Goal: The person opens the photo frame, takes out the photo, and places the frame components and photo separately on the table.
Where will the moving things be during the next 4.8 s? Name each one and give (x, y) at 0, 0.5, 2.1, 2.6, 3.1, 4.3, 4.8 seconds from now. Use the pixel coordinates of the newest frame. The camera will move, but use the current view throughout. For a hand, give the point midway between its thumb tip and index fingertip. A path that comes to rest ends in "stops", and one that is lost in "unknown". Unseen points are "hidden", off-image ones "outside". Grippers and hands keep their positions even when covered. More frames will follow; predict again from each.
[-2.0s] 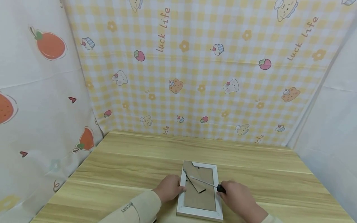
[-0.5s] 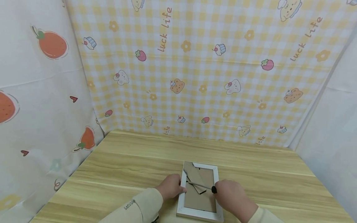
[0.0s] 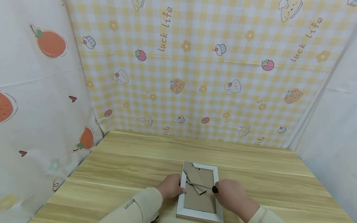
white photo frame with cardboard back: (200, 191) (200, 191) (199, 192) (197, 200) hidden (199, 191) (200, 192)
black-handled screwdriver: (211, 189) (211, 188) (187, 174) hidden hidden (216, 181) (216, 187)
right hand: (217, 197) (216, 197) (192, 172) unknown

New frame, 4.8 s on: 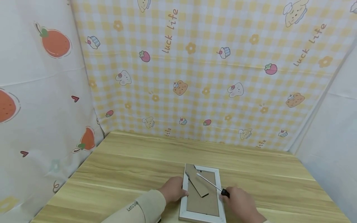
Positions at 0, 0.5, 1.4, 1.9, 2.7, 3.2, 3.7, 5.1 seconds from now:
right hand: (222, 201) (220, 202) (219, 201) (219, 201) (219, 201) (219, 201) (220, 199) (220, 194)

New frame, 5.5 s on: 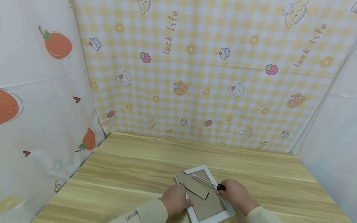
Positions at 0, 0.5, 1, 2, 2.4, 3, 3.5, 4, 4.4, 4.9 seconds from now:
black-handled screwdriver: (215, 185) (223, 191) (227, 200) (227, 201) (227, 199) (227, 194) (226, 191) (225, 188) (226, 188) (227, 197)
left hand: (186, 204) (175, 188) (175, 180) (177, 180) (176, 181) (175, 184) (174, 188) (174, 188) (173, 189) (175, 183)
right hand: (219, 195) (225, 202) (230, 214) (229, 215) (230, 212) (229, 206) (228, 202) (228, 199) (229, 198) (231, 209)

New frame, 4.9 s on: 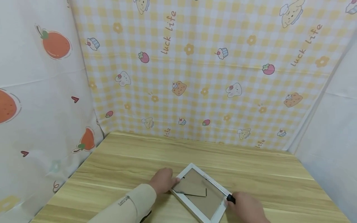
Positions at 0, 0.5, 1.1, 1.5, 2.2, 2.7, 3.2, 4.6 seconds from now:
black-handled screwdriver: (225, 195) (222, 198) (222, 196) (222, 195) (222, 191) (222, 189) (221, 186) (221, 193)
left hand: (174, 182) (177, 186) (177, 186) (177, 187) (177, 190) (177, 193) (176, 195) (173, 190)
right hand: (229, 207) (225, 211) (225, 209) (226, 207) (225, 203) (224, 200) (223, 197) (223, 205)

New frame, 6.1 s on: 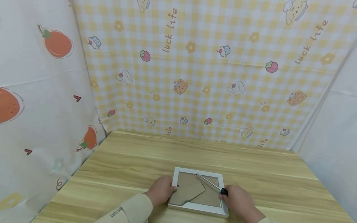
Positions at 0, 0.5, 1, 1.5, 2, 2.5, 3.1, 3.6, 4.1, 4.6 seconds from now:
white photo frame with cardboard back: (199, 191) (198, 191) (198, 191) (197, 191) (197, 190) (197, 191) (197, 190) (197, 190) (195, 191) (190, 196)
black-handled screwdriver: (219, 189) (218, 189) (217, 189) (209, 190) (203, 188) (202, 185) (201, 186) (196, 179) (182, 175) (174, 180)
right hand: (222, 200) (221, 200) (221, 198) (212, 200) (208, 196) (207, 194) (205, 193) (201, 183) (187, 172) (172, 169)

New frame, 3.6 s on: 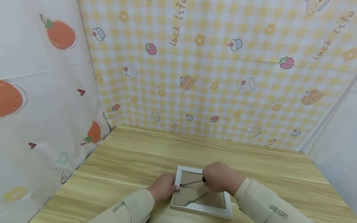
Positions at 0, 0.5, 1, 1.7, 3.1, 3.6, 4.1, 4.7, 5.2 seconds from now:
white photo frame with cardboard back: (201, 191) (200, 191) (194, 196) (194, 196) (202, 191) (203, 192) stops
black-handled screwdriver: (201, 180) (187, 176) (178, 181) hidden (214, 185) (223, 185) (234, 187) (253, 188) (264, 189)
left hand: (175, 190) (174, 189) (174, 188) (175, 189) (176, 190) (179, 182) (188, 185) (196, 194) (200, 197)
right hand: (206, 185) (192, 173) (177, 169) (184, 174) (216, 193) (224, 192) (236, 194) (253, 195) (264, 197)

